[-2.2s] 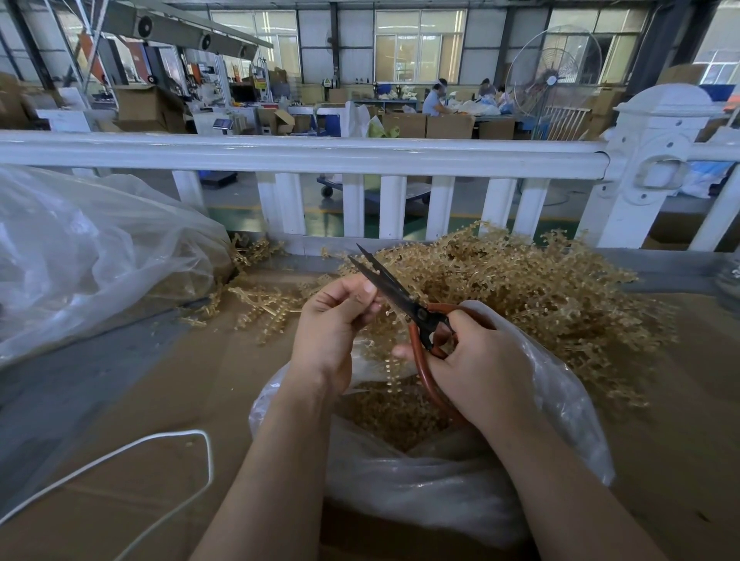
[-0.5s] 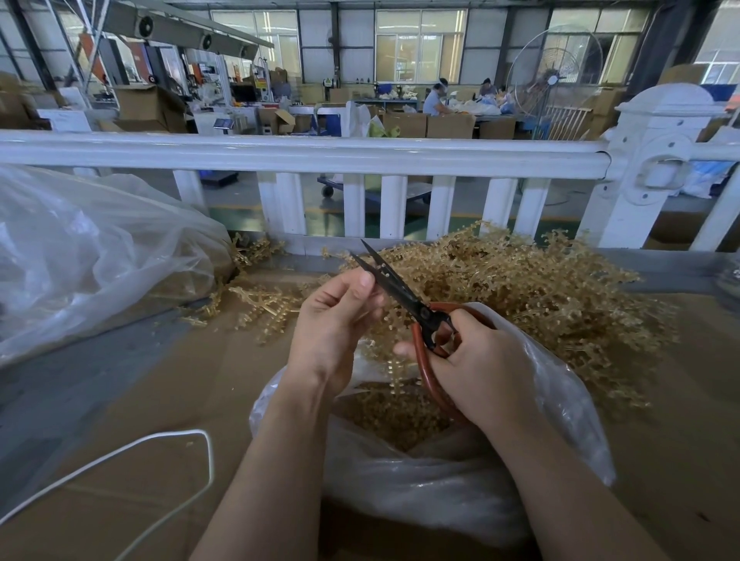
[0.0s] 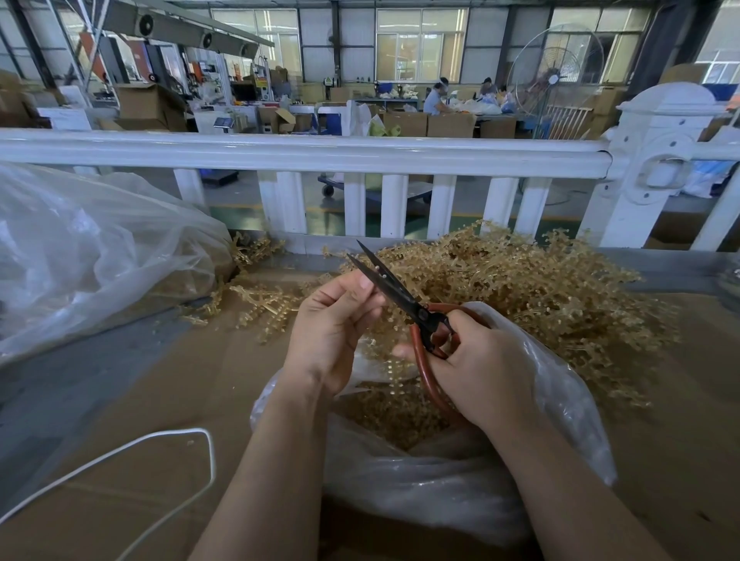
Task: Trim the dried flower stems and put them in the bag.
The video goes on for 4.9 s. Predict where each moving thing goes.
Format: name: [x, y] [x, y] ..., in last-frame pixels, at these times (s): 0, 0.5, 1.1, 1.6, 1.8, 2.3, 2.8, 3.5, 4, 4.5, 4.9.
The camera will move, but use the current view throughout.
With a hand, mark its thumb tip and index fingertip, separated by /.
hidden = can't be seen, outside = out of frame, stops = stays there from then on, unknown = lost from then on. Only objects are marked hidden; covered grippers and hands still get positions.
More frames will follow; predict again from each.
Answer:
red-handled scissors: [424, 317] [428, 316] [425, 315] [431, 310] [431, 311] [427, 312] [430, 310] [463, 294] [471, 289] [459, 293] [475, 288]
golden dried flower sprig: [388, 323] [391, 323] [390, 322] [388, 325] [388, 324] [389, 323] [394, 324] [408, 309] [416, 306] [417, 311] [385, 303]
left hand: [372, 285]/[379, 279] [381, 288]/[383, 285] [377, 286]/[378, 281] [359, 283]/[363, 280] [357, 281]/[361, 279] [366, 280]/[369, 277] [408, 312]/[403, 307] [404, 307]/[399, 299] [414, 318]/[413, 308] [404, 295]/[413, 277] [365, 277]/[365, 286]
right hand: [398, 345]/[441, 352] [399, 346]/[439, 346] [400, 341]/[441, 350] [403, 331]/[422, 342] [399, 335]/[423, 343] [405, 335]/[414, 342] [406, 331]/[412, 338] [433, 306]/[436, 325] [441, 304]/[440, 313] [428, 313]/[434, 325] [443, 304]/[440, 300]

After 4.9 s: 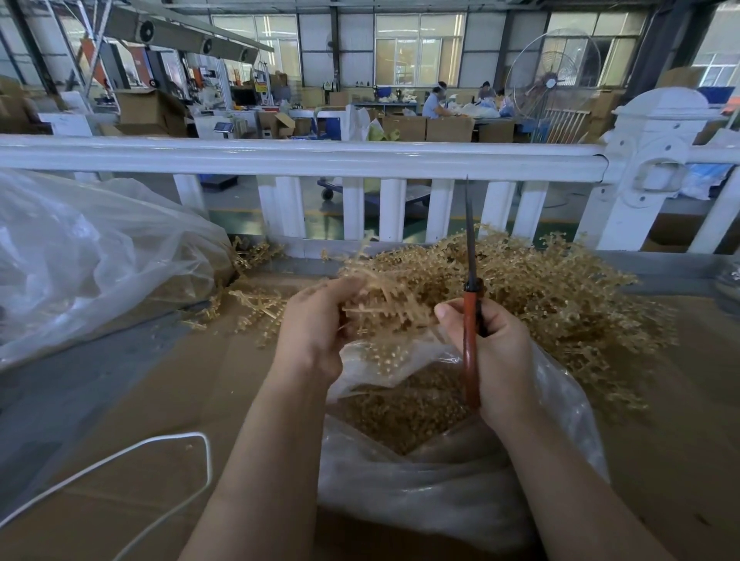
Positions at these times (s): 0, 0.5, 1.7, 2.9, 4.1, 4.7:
red-handled scissors: [473, 291] [468, 294] [446, 301] [438, 308] [426, 320] [426, 321]
golden dried flower sprig: [384, 307] [341, 266] [376, 293] [375, 290] [376, 297] [377, 296]
left hand: [364, 282]/[364, 290] [278, 229]/[289, 234] [420, 290]/[428, 312] [379, 283]/[389, 296] [369, 288]/[385, 293] [372, 294]/[381, 299]
right hand: [441, 308]/[438, 304] [442, 310]/[439, 318] [417, 323]/[425, 333] [402, 333]/[436, 324] [398, 343]/[444, 351] [399, 346]/[442, 351]

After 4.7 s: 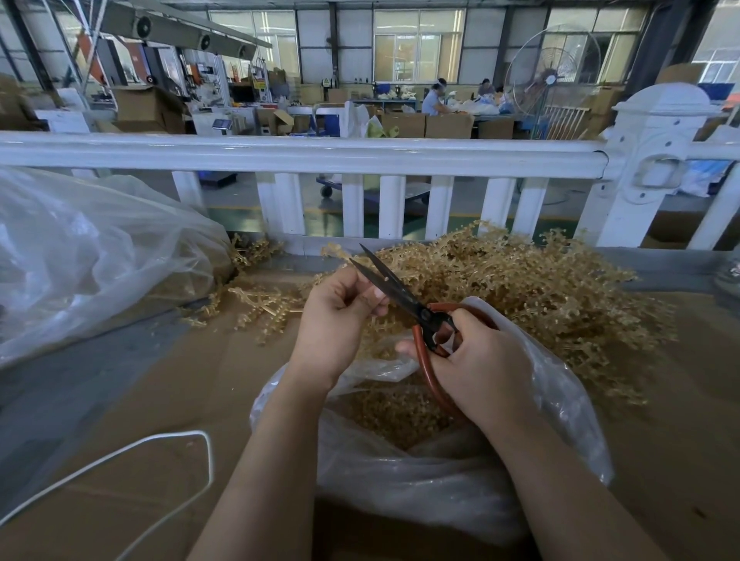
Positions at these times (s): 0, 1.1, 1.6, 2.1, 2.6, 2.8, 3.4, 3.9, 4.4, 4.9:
red-handled scissors: [425, 317] [424, 319] [423, 320] [424, 321] [433, 311] [446, 299] [447, 295] [429, 307] [424, 317] [425, 314]
left hand: [372, 291]/[381, 295] [372, 296]/[387, 293] [370, 292]/[379, 295] [374, 292]/[381, 297] [390, 294]/[387, 303] [409, 314]/[412, 313] [404, 298]/[399, 308] [372, 284]/[382, 292] [368, 292]/[384, 297] [377, 283]/[387, 299]
right hand: [399, 343]/[442, 348] [398, 344]/[442, 349] [399, 344]/[435, 354] [397, 345]/[439, 358] [407, 326]/[424, 343] [421, 315]/[440, 343] [425, 311]/[434, 332] [398, 335]/[434, 324] [394, 349]/[435, 336] [399, 341]/[441, 345]

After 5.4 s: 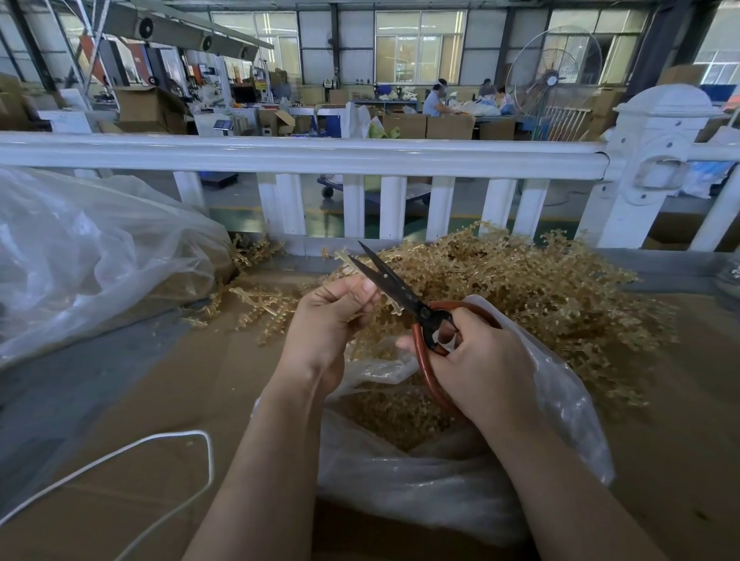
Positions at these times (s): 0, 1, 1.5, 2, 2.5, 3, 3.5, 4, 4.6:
golden dried flower sprig: [375, 301] [371, 301] [377, 304] [383, 306] [390, 310] [386, 313] [386, 314] [387, 312] [371, 307]
left hand: [376, 284]/[382, 290] [372, 282]/[377, 278] [380, 294]/[391, 287] [390, 302]/[393, 290] [395, 301]/[398, 297] [389, 303]/[392, 302] [384, 305]/[389, 303] [385, 301]/[388, 300] [356, 300]/[364, 284]
right hand: [398, 339]/[448, 348] [405, 340]/[442, 354] [401, 344]/[440, 337] [397, 345]/[438, 338] [399, 339]/[448, 345] [397, 340]/[441, 337] [397, 340]/[446, 338] [397, 343]/[455, 350] [397, 344]/[428, 347]

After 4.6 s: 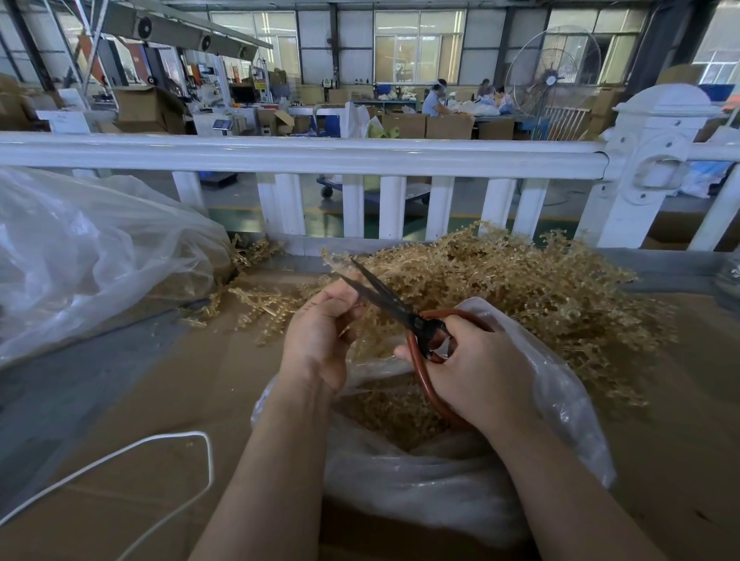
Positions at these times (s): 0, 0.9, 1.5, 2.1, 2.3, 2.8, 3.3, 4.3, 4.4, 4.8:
red-handled scissors: [419, 325] [448, 298] [426, 314] [426, 316] [426, 317] [425, 316] [429, 313] [426, 316] [425, 315] [439, 304]
golden dried flower sprig: [370, 307] [398, 307] [380, 314] [382, 316] [382, 317] [382, 316] [384, 314] [383, 315] [383, 315] [378, 311]
left hand: [355, 300]/[363, 284] [397, 295]/[399, 302] [383, 294]/[388, 279] [383, 297]/[381, 280] [385, 296]/[382, 283] [379, 289]/[383, 287] [383, 291]/[386, 288] [379, 294]/[384, 290] [379, 293]/[384, 287] [353, 289]/[356, 285]
right hand: [396, 344]/[427, 347] [424, 314]/[430, 333] [395, 344]/[437, 337] [396, 342]/[451, 349] [395, 343]/[449, 351] [396, 343]/[435, 342] [399, 341]/[440, 344] [396, 342]/[437, 349] [396, 343]/[437, 351] [415, 322]/[433, 343]

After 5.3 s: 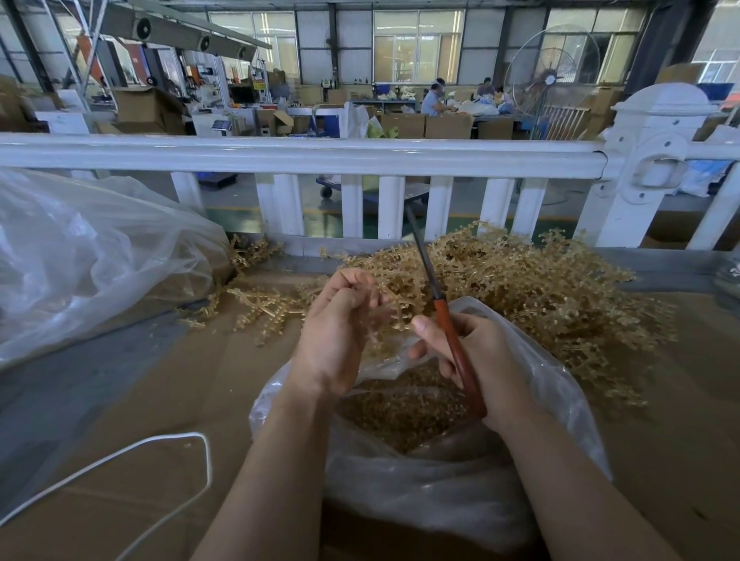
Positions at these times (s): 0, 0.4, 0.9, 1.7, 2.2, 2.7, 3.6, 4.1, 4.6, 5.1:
red-handled scissors: [441, 301] [448, 299] [456, 292] [469, 289] [460, 287] [457, 289] [419, 317] stops
golden dried flower sprig: [387, 307] [393, 305] [412, 301] [397, 295] [395, 288] [381, 285] [368, 284] stops
left hand: [367, 295]/[373, 290] [373, 288]/[382, 292] [401, 301]/[385, 300] [422, 320]/[413, 331] [418, 317]/[415, 324] [404, 308]/[402, 309] [387, 296]/[381, 296] [380, 301]/[363, 305] [382, 298]/[375, 293] [377, 297]/[388, 301]
right hand: [415, 317]/[413, 338] [417, 316]/[416, 330] [416, 325]/[427, 326] [427, 316]/[434, 316] [418, 323]/[430, 315] [425, 315]/[436, 321] [394, 351]/[436, 336] [395, 350]/[432, 341] [395, 347]/[435, 352] [397, 350]/[430, 342]

